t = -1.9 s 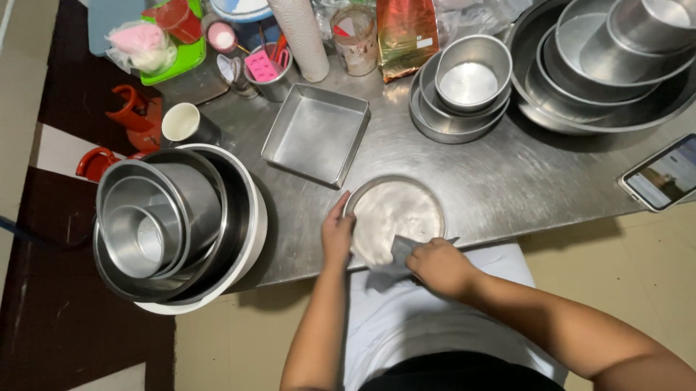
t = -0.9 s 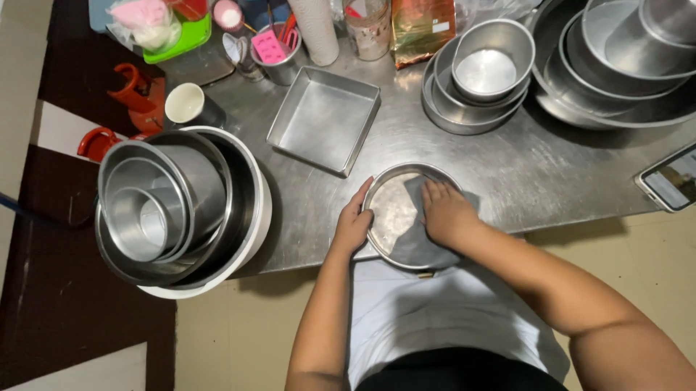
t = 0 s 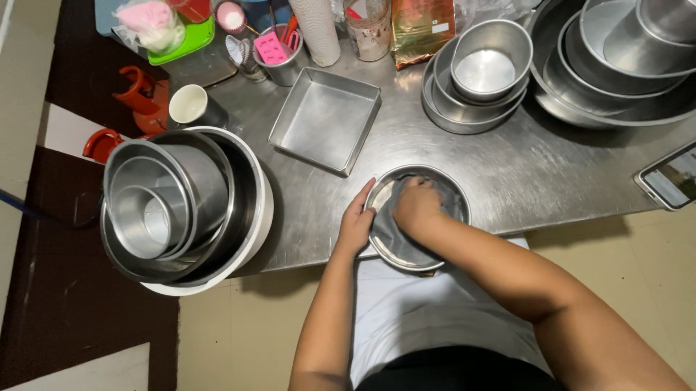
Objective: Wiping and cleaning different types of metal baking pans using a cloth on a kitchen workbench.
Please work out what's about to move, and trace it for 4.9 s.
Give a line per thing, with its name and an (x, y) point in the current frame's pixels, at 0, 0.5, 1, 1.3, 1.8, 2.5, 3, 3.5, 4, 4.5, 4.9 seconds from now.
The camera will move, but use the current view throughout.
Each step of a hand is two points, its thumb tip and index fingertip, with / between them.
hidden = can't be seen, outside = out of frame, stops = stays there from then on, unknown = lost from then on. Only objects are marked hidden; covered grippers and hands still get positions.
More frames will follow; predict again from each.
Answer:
round metal cake pan: (416, 218) (416, 214) (412, 206) (418, 210) (412, 227) (390, 212) (421, 231) (424, 214) (443, 211) (441, 217) (429, 205)
grey cloth: (408, 223) (413, 219) (410, 201) (409, 200) (418, 218) (410, 190) (417, 221) (423, 215) (440, 209) (436, 218) (426, 206)
left hand: (372, 211)/(374, 179) (372, 206)/(371, 180) (366, 211)/(364, 183) (374, 222)/(362, 196) (374, 208)/(378, 186) (369, 202)/(359, 174) (406, 186)/(409, 177) (385, 189)/(390, 170) (407, 234)/(380, 206) (418, 184)/(429, 169) (400, 230)/(379, 208)
right hand: (391, 215)/(411, 180) (410, 258)/(374, 205) (374, 223)/(372, 193) (392, 233)/(377, 194) (403, 264)/(383, 211) (390, 242)/(374, 218) (389, 255)/(383, 217) (414, 251)/(402, 201) (425, 252)/(403, 197) (446, 261)/(403, 219) (418, 248)/(392, 203)

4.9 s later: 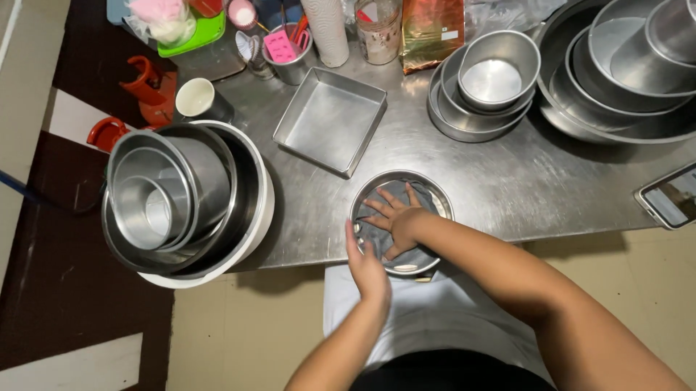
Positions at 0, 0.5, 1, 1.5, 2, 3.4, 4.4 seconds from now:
round metal cake pan: (401, 223) (400, 237) (397, 224) (408, 236) (404, 217) (409, 188) (415, 183)
grey cloth: (399, 223) (396, 237) (392, 226) (404, 238) (400, 217) (407, 189) (414, 184)
left hand: (372, 245)/(353, 223) (375, 200)/(388, 182) (372, 252)/(355, 231) (387, 199)/(397, 184) (361, 212)/(357, 193) (370, 195)/(362, 172) (385, 209)/(365, 184)
right hand: (388, 263)/(367, 218) (402, 283)/(364, 239) (398, 266)/(362, 225) (413, 281)/(370, 243) (388, 257)/(370, 211) (375, 211)/(376, 177) (382, 187)/(391, 164)

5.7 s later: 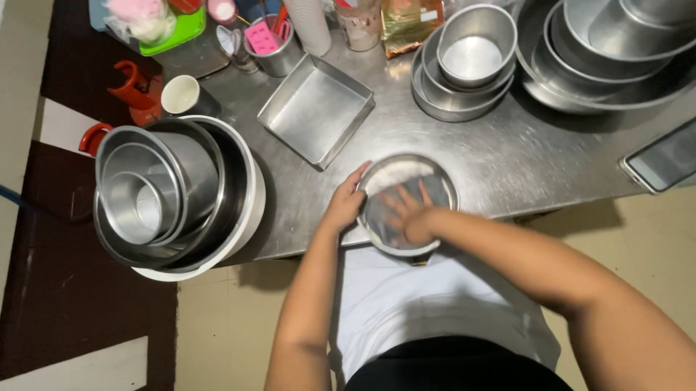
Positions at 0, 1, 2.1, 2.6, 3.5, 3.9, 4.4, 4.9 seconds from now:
round metal cake pan: (407, 204) (438, 196) (420, 176) (407, 167) (408, 181) (416, 170) (420, 204) (427, 194)
grey cloth: (407, 209) (436, 195) (422, 175) (420, 147) (420, 171) (419, 167) (424, 208) (432, 204)
left hand: (361, 190)/(363, 157) (390, 196)/(402, 177) (382, 181)/(370, 142) (388, 171)/(368, 145) (402, 159)/(388, 137) (377, 189)/(358, 163) (378, 196)/(380, 165) (411, 246)/(407, 212)
right hand: (393, 244)/(380, 216) (419, 226)/(418, 205) (411, 205)/(413, 175) (397, 168)/(401, 143) (383, 193)/(375, 162) (393, 191)/(394, 152) (418, 240)/(396, 215) (441, 190)/(427, 180)

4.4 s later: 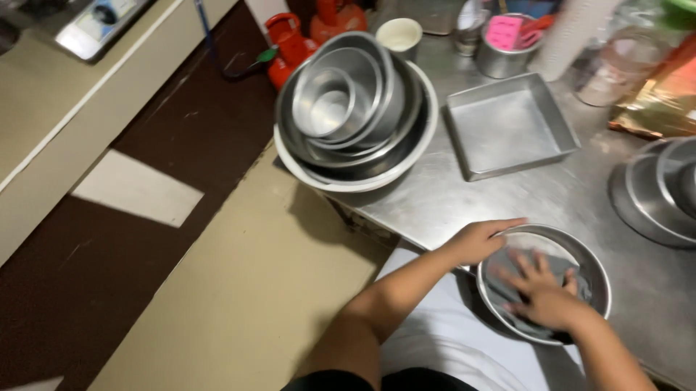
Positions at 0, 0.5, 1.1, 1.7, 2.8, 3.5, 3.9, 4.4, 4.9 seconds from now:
round metal cake pan: (544, 283) (562, 281) (577, 278) (558, 288) (566, 266) (533, 242) (537, 244) (528, 243) (562, 286)
grey cloth: (535, 287) (550, 290) outside (553, 317) (584, 343) (547, 319) (547, 319) (555, 321) (591, 316)
left hand: (502, 246)/(528, 221) (507, 313)/(527, 282) (562, 340)/(544, 330) (484, 289)/(485, 293) (536, 333)/(543, 328) (521, 300)/(522, 290) (528, 300)/(526, 286) (525, 294)/(519, 283) (539, 332)/(512, 310)
right hand: (504, 309)/(495, 271) (566, 283)/(556, 264) (583, 355)/(615, 324) (555, 365)/(557, 322) (624, 357)/(613, 335) outside (552, 323)/(575, 317) (554, 341)/(555, 332) (564, 334)/(596, 312)

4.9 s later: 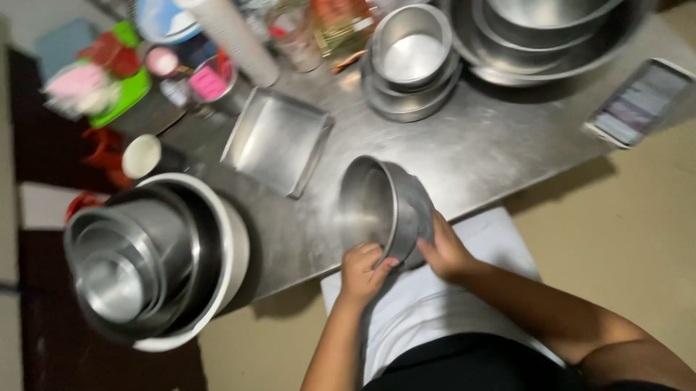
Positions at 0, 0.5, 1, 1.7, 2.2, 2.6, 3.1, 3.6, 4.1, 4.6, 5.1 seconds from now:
round metal cake pan: (385, 213) (357, 210) (349, 220) (355, 224) (343, 219) (348, 227) (339, 215) (342, 204) (344, 218) (350, 210) (333, 214)
grey cloth: (418, 212) (357, 191) (304, 237) (340, 208) (344, 233) (331, 245) (362, 214) (318, 236) (356, 203) (311, 251) (327, 201)
left hand: (400, 261)/(380, 260) (308, 229)/(329, 210) (300, 245)/(306, 218) (304, 232)/(335, 214) (296, 232)/(325, 213) (303, 236)/(330, 218) (291, 233)/(320, 211) (297, 223)/(321, 209) (297, 233)/(322, 209) (303, 223)/(329, 208) (286, 236)/(312, 209)
right hand: (419, 240)/(420, 204) (350, 205)/(341, 175) (314, 286)/(295, 253) (335, 219)/(324, 186) (347, 255)/(328, 224) (328, 273)/(306, 243) (348, 222)/(341, 179) (301, 246)/(285, 216) (344, 192)/(341, 170) (314, 289)/(298, 248) (301, 199)/(294, 170)

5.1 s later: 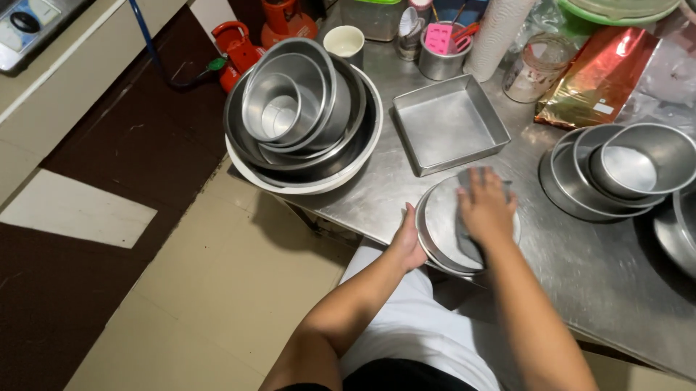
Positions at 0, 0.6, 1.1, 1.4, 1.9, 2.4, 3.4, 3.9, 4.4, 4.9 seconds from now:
round metal cake pan: (468, 225) (478, 226) (471, 228) (466, 227) (463, 225) (463, 225) (494, 267) (490, 256) (477, 275) (504, 257)
grey cloth: (476, 212) (532, 277) (587, 305) (558, 304) (499, 283) (484, 340) (505, 283) (496, 264) (480, 275) (507, 254)
left hand: (408, 203)/(443, 203) (426, 210)/(441, 205) (473, 284)/(448, 271) (468, 286)/(458, 264) (462, 248)/(459, 252) (499, 313)/(494, 318) (480, 332)/(471, 319) (444, 254)/(445, 214) (461, 228)/(476, 218) (454, 243)/(462, 213)
right hand: (457, 191)/(472, 166) (574, 258)/(561, 252) (656, 304)/(602, 254) (621, 292)/(566, 252) (556, 281)/(547, 246) (473, 299)/(464, 289) (497, 299)/(502, 279) (455, 277)/(464, 240) (445, 293)/(439, 251) (453, 258)/(468, 227)

